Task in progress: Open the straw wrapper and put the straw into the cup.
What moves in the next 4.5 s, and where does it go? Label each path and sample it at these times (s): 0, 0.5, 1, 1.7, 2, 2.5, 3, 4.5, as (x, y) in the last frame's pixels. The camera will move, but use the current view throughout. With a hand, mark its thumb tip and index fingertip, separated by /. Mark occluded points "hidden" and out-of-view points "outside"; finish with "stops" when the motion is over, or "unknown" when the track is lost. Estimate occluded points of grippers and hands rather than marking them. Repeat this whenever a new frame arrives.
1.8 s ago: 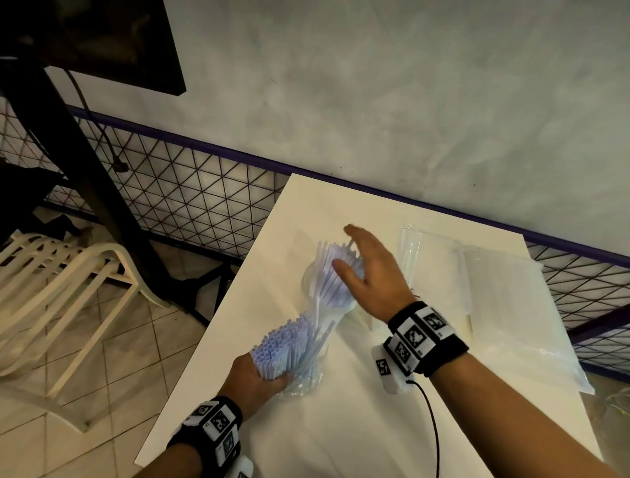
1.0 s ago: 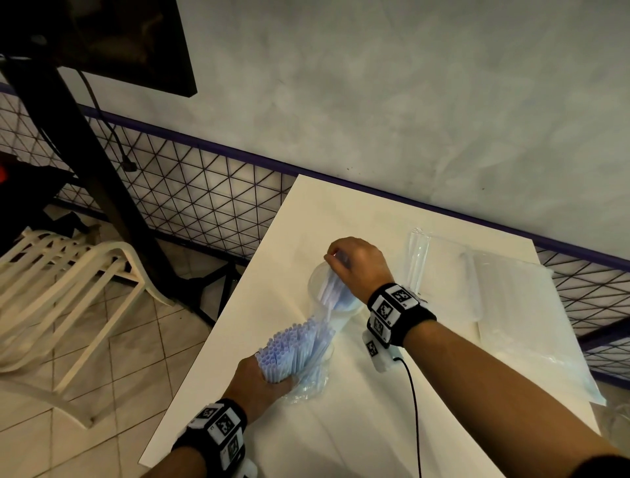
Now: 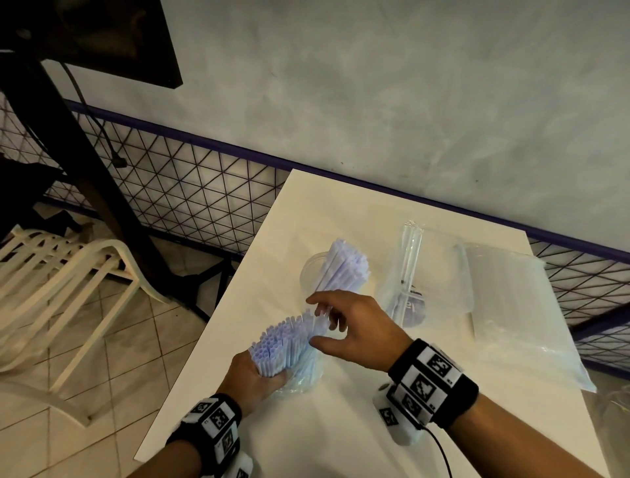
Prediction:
handful of pale purple straws: hidden hidden (323, 336) (349, 300) (380, 242) hidden hidden hidden
right hand: (310, 340)/(306, 300) (307, 343)/(309, 340) (314, 349)/(319, 348) (338, 298)/(341, 293) (377, 230)/(377, 230) (332, 256)/(342, 226) (310, 267)/(312, 231) (303, 343)/(304, 321)

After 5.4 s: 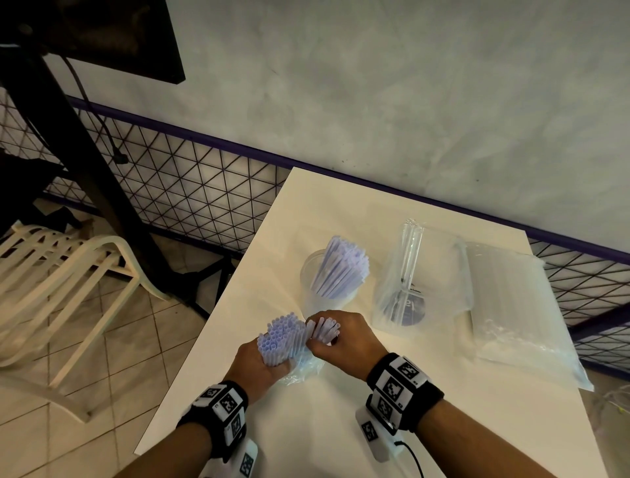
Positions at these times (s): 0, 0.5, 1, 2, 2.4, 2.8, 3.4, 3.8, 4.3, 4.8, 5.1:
handful of pale purple straws: (324, 331) (325, 330) (330, 316) (354, 253) hidden hidden hidden hidden hidden hidden hidden
right hand: (311, 342)/(310, 340) (313, 341)/(310, 337) (315, 323)/(319, 323) (347, 244)/(349, 240) (323, 269)/(326, 240) (302, 268)/(314, 228) (326, 252)/(319, 240) (326, 273)/(309, 256) (296, 337)/(299, 321) (299, 346)/(306, 346) (304, 339)/(316, 335)

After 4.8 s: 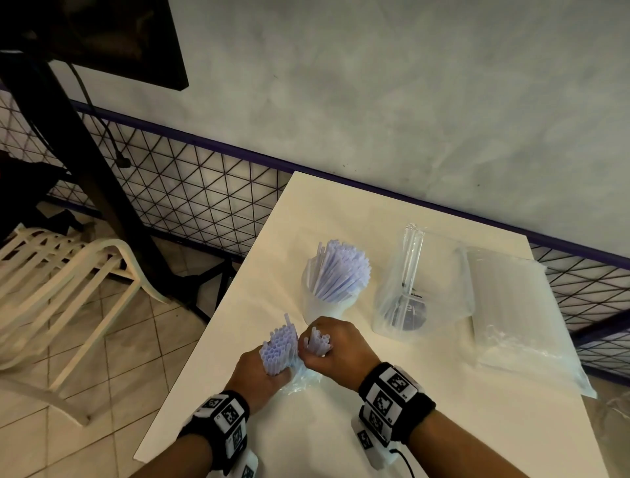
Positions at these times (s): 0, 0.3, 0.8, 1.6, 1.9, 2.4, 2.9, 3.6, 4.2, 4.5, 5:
bundle of pale purple straws: (280, 349) (280, 349) (281, 348) (282, 348) (282, 348) (280, 347) (281, 347) (282, 362) (286, 349) stops
clear plastic straw wrapper: (300, 380) (304, 376) (305, 375) (307, 366) (307, 365) (307, 365) (307, 365) (308, 391) (307, 382) stops
handful of pale purple straws: (318, 342) (324, 332) (329, 323) (369, 250) hidden hidden hidden hidden hidden hidden hidden
left hand: (294, 372)/(289, 354) (293, 371)/(288, 358) (293, 373)/(289, 357) (295, 373)/(287, 359) (295, 373)/(286, 360) (294, 373)/(286, 358) (295, 369)/(287, 357) (292, 382)/(294, 368) (303, 371)/(299, 354) (303, 370)/(301, 354) (302, 372)/(300, 359)
right hand: (300, 351)/(306, 351) (305, 344)/(317, 340) (315, 333)/(319, 331) (361, 245)/(361, 244) (336, 253)/(360, 212) (309, 277)/(311, 237) (326, 287)/(311, 285) (300, 378)/(290, 330) (308, 353)/(313, 351) (304, 354)/(316, 350) (308, 357)/(317, 362)

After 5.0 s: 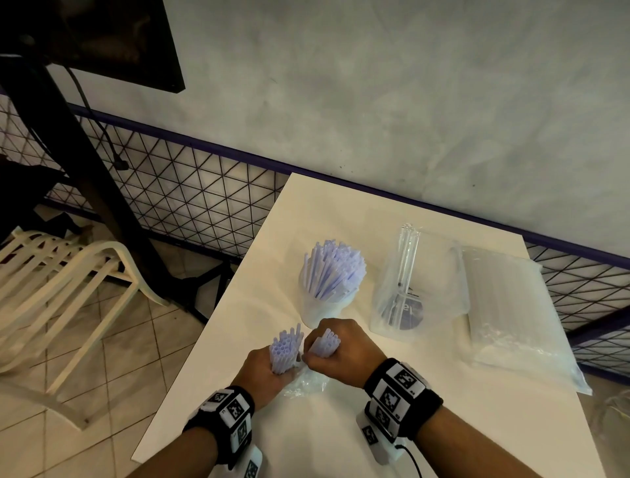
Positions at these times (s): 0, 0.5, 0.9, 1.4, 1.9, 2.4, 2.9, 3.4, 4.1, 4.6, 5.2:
clear plastic straw wrapper: (305, 382) (308, 370) (309, 369) (310, 368) (310, 368) (310, 368) (304, 385) (299, 384) (305, 373) (308, 368) (309, 367)
handful of pale purple straws: (325, 344) (361, 272) (358, 253) hidden hidden hidden hidden hidden hidden hidden hidden
handful of pale purple straws: hidden hidden hidden hidden hidden hidden hidden (309, 343) (323, 321) (357, 248) hidden
right hand: (305, 355)/(314, 360) (355, 266)/(356, 265) (346, 251)/(349, 247) (319, 276)/(320, 241) (312, 261)/(304, 240) (314, 285)/(292, 266) (284, 363)/(285, 344) (294, 352)/(294, 354) (313, 324)/(312, 325) (349, 246)/(348, 248) (312, 277)/(313, 248)

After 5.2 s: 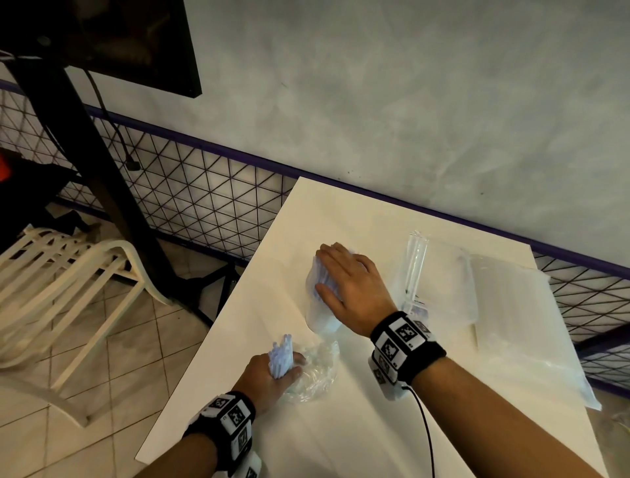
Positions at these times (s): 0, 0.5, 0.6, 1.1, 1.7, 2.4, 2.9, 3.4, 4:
clear plastic straw wrapper: (314, 373) (313, 370) (313, 369) (313, 370) (310, 390) (307, 391) (311, 374) stops
handful of pale purple straws: hidden hidden hidden hidden hidden (301, 351) (332, 317) (365, 251) hidden
left hand: (300, 372)/(307, 361) (301, 370)/(305, 364) (302, 371)/(307, 363) (303, 371)/(307, 361) (295, 375)/(292, 359) (305, 378)/(296, 366) (302, 371)/(301, 368) (307, 370)/(310, 362) (303, 374)/(309, 365)
right hand: (320, 282)/(321, 253) (315, 266)/(315, 242) (318, 267)/(314, 246) (328, 259)/(328, 257) (293, 376)/(271, 341) (288, 363)/(298, 355) (329, 318)/(327, 312) (364, 249)/(369, 250) (325, 258)/(339, 212)

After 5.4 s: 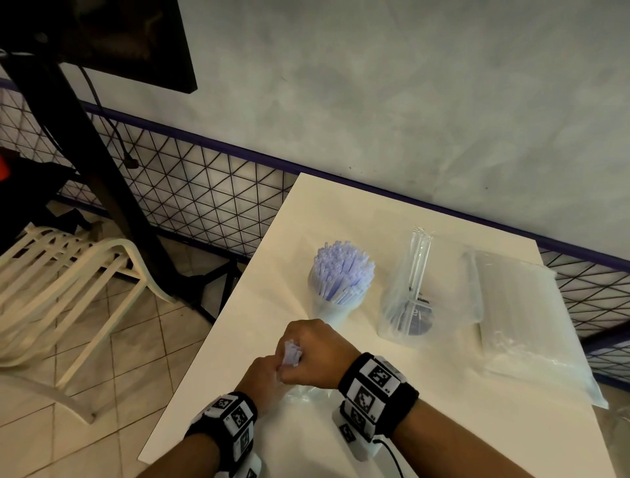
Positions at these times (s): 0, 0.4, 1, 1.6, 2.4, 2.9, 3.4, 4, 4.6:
bundle of pale purple straws: (291, 354) (302, 346) hidden hidden hidden hidden hidden hidden hidden
clear plastic straw wrapper: (305, 392) (302, 382) (308, 358) stops
left hand: (301, 378)/(297, 380) (311, 392)/(306, 344) unknown
right hand: (277, 373)/(287, 364) (291, 361)/(304, 356) unknown

